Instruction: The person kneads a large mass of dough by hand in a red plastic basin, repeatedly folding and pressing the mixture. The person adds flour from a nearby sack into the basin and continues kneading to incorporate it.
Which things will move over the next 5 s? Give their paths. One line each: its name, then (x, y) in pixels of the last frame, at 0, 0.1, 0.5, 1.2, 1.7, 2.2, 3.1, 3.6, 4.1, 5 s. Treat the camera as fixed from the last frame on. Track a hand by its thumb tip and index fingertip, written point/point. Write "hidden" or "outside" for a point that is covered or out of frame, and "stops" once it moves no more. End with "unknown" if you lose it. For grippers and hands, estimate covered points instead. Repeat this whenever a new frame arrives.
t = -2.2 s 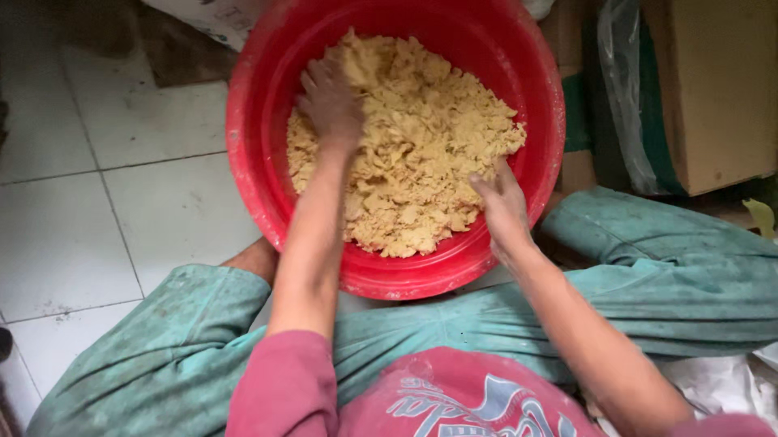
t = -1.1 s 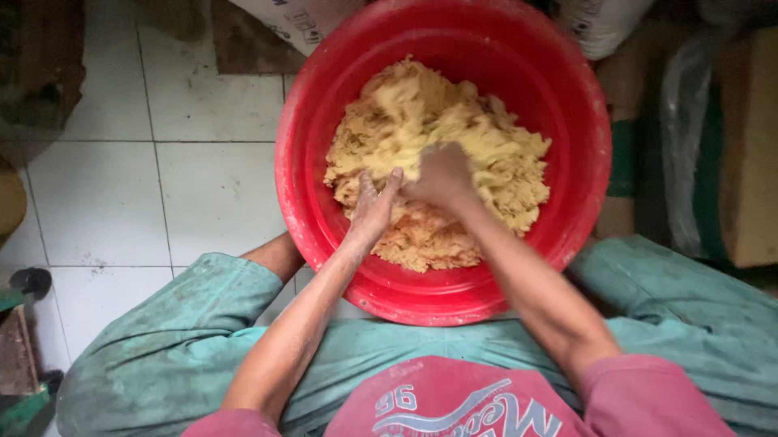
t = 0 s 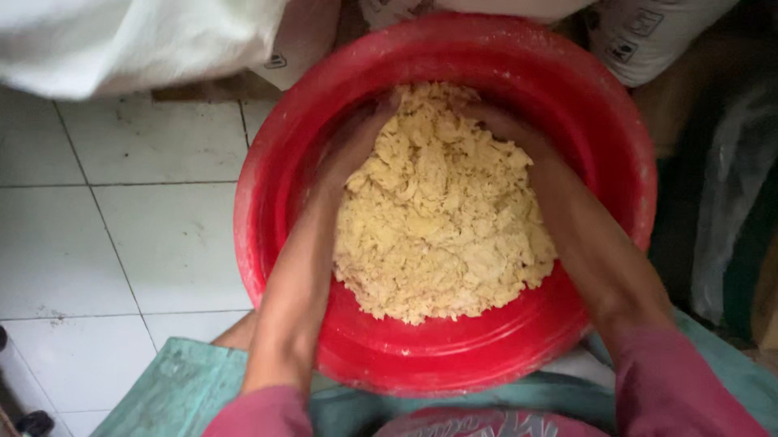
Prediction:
crumbly yellow dough: (440, 212) (440, 217) (432, 220) (437, 233) (441, 262) (441, 242) (443, 253) (440, 235) (446, 239) (449, 219)
left hand: (392, 98)/(392, 80) (401, 98)/(399, 81) (449, 180)/(441, 167) (447, 208)/(458, 215) (460, 242)/(447, 241) (384, 147)/(390, 160) (379, 145)/(365, 127) (402, 156)/(405, 137) (439, 191)/(446, 173) (393, 157)/(382, 127)
right hand: (446, 112)/(455, 103) (440, 132)/(448, 113) (479, 241)/(491, 184) (460, 164)/(446, 134) (423, 192)/(418, 177) (449, 230)/(436, 218) (455, 224)/(448, 229) (487, 185)/(473, 191) (471, 161)/(468, 161) (478, 211)/(464, 194)

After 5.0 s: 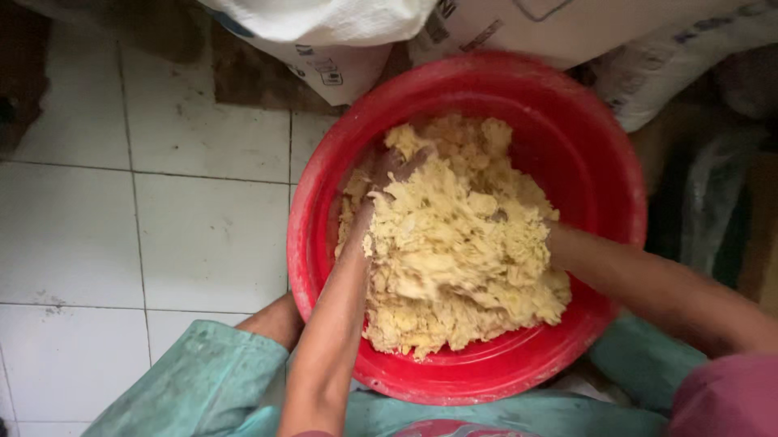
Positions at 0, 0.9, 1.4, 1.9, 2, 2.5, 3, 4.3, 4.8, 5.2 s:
crumbly yellow dough: (456, 240) (434, 247) (439, 233) (444, 240) (441, 240) (443, 225) (447, 230) (443, 228) (448, 212) (441, 218)
left hand: (409, 181)/(400, 156) (355, 135)/(364, 123) (445, 189)/(448, 170) (459, 181)/(449, 175) (457, 182)/(446, 173) (453, 269)/(441, 210) (428, 236)/(442, 173) (416, 191)/(390, 131) (405, 269)/(416, 229) (377, 193)/(364, 157)
right hand: (484, 232)/(470, 219) (449, 144)/(458, 128) (507, 193)/(502, 176) (367, 166)/(367, 157) (352, 193)/(354, 178) (486, 235)/(500, 210) (438, 236)/(468, 168) (425, 171)/(437, 130) (476, 283)/(476, 249) (515, 187)/(517, 179)

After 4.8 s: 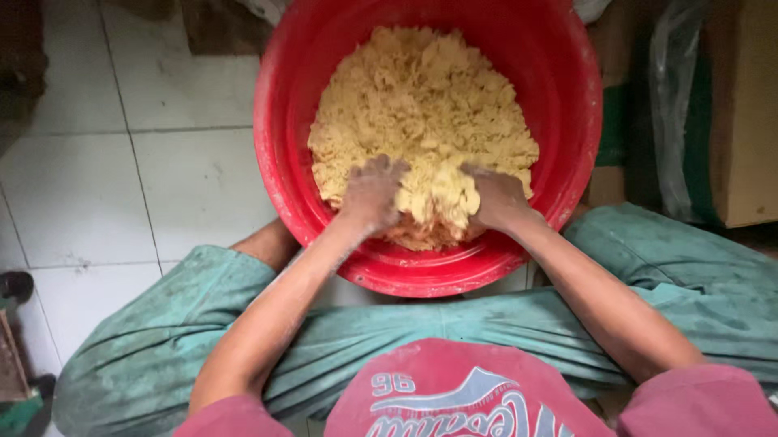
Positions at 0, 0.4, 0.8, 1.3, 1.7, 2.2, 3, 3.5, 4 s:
crumbly yellow dough: (422, 136) (421, 150) (419, 168) (431, 140) (429, 134) (431, 138) (427, 145) stops
left hand: (389, 201)/(394, 160) (356, 135)/(340, 103) (375, 236)/(362, 229) (423, 239)/(421, 244) (388, 103)/(373, 76) (440, 30)/(417, 27) (360, 108)/(335, 90) (356, 99)/(345, 96) (372, 83)/(352, 75)
right hand: (458, 203)/(455, 170) (484, 101)/(490, 99) (367, 69)/(373, 64) (353, 197)/(358, 171) (477, 152)/(490, 133) (457, 58)/(462, 67) (504, 150)/(497, 142) (497, 111)/(482, 117) (464, 106)/(453, 120)

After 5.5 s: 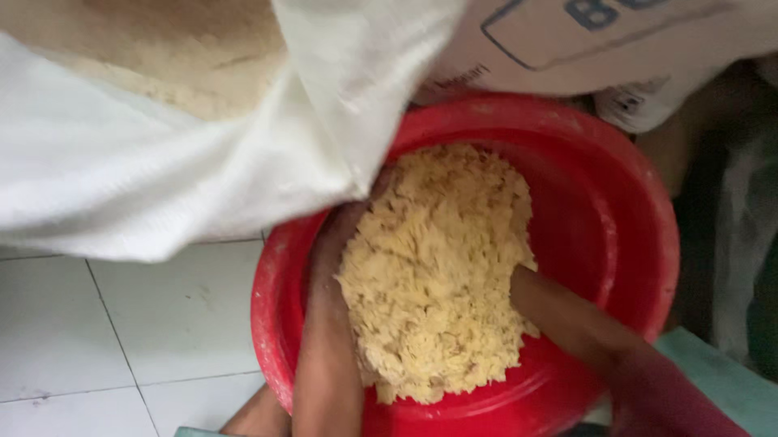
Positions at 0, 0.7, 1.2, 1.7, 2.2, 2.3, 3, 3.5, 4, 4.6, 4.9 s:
crumbly yellow dough: (438, 273) (432, 257) (436, 263) (444, 263) (446, 279) (438, 269) (426, 268) (437, 279) (426, 261) (426, 238) (434, 244)
left hand: (378, 198)/(377, 178) (423, 243)/(428, 223) (374, 170)/(371, 158) (329, 142)/(352, 126) (410, 222)/(399, 212) (388, 223)/(374, 207) (360, 184)/(346, 164) (402, 257)/(382, 210) (397, 328)/(392, 265) (488, 334)/(482, 274) (428, 346)/(444, 280)
right hand: (446, 265)/(436, 261) (504, 238)/(511, 202) (538, 184)/(510, 183) (481, 186)/(466, 176) (449, 348)/(451, 314) (485, 313)/(490, 279) (443, 133)/(418, 128) (426, 321)/(413, 259) (429, 333)/(415, 270) (501, 280)/(549, 218) (458, 363)/(491, 290)

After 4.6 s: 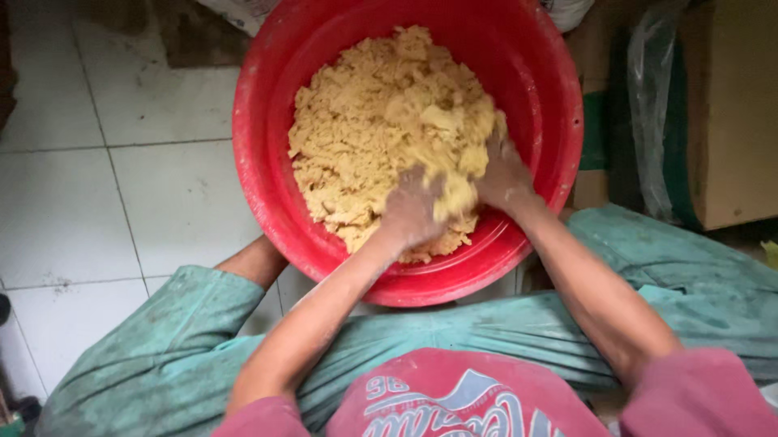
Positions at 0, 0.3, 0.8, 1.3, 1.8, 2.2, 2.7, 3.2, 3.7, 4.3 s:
left hand: (445, 217)/(438, 165) (395, 234)/(405, 168) (376, 109)/(355, 67) (417, 183)/(406, 183) (403, 133)/(400, 123) (398, 109)/(421, 109) (429, 99)/(440, 94) (386, 128)/(376, 107) (387, 119)/(370, 98) (404, 122)/(374, 100)
right hand: (460, 180)/(498, 122) (423, 253)/(448, 182) (387, 118)/(379, 54) (449, 184)/(447, 148) (433, 114)/(432, 87) (409, 165)/(407, 150) (430, 123)/(436, 107) (460, 141)/(450, 130) outside outside

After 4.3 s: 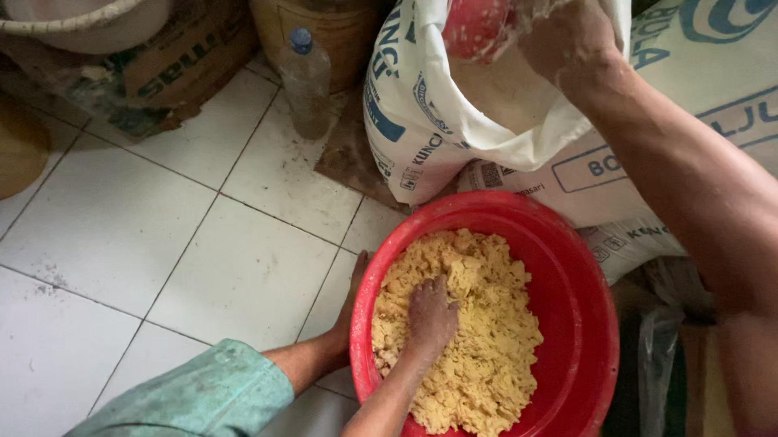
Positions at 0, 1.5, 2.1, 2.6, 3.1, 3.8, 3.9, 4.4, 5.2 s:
crumbly yellow dough: (457, 330) (457, 330) (457, 330) (457, 330) (457, 330) (443, 338) (448, 334) (464, 334) (439, 324)
red plastic scoop with handle: (478, 24) (609, 92) (515, 309) (672, 224) hidden hidden hidden hidden hidden
left hand: (456, 302)/(440, 275) (415, 262)/(410, 255) (391, 247)/(398, 238) (400, 246)/(402, 239) (410, 257)/(401, 243) (428, 249)/(416, 247) (440, 242)/(430, 236) (483, 325)/(480, 292) (415, 297)/(447, 261)
right hand: (528, 28)/(527, 2) (627, 165)/(614, 161) (540, 386)/(535, 353) (653, 334)/(638, 303) unknown

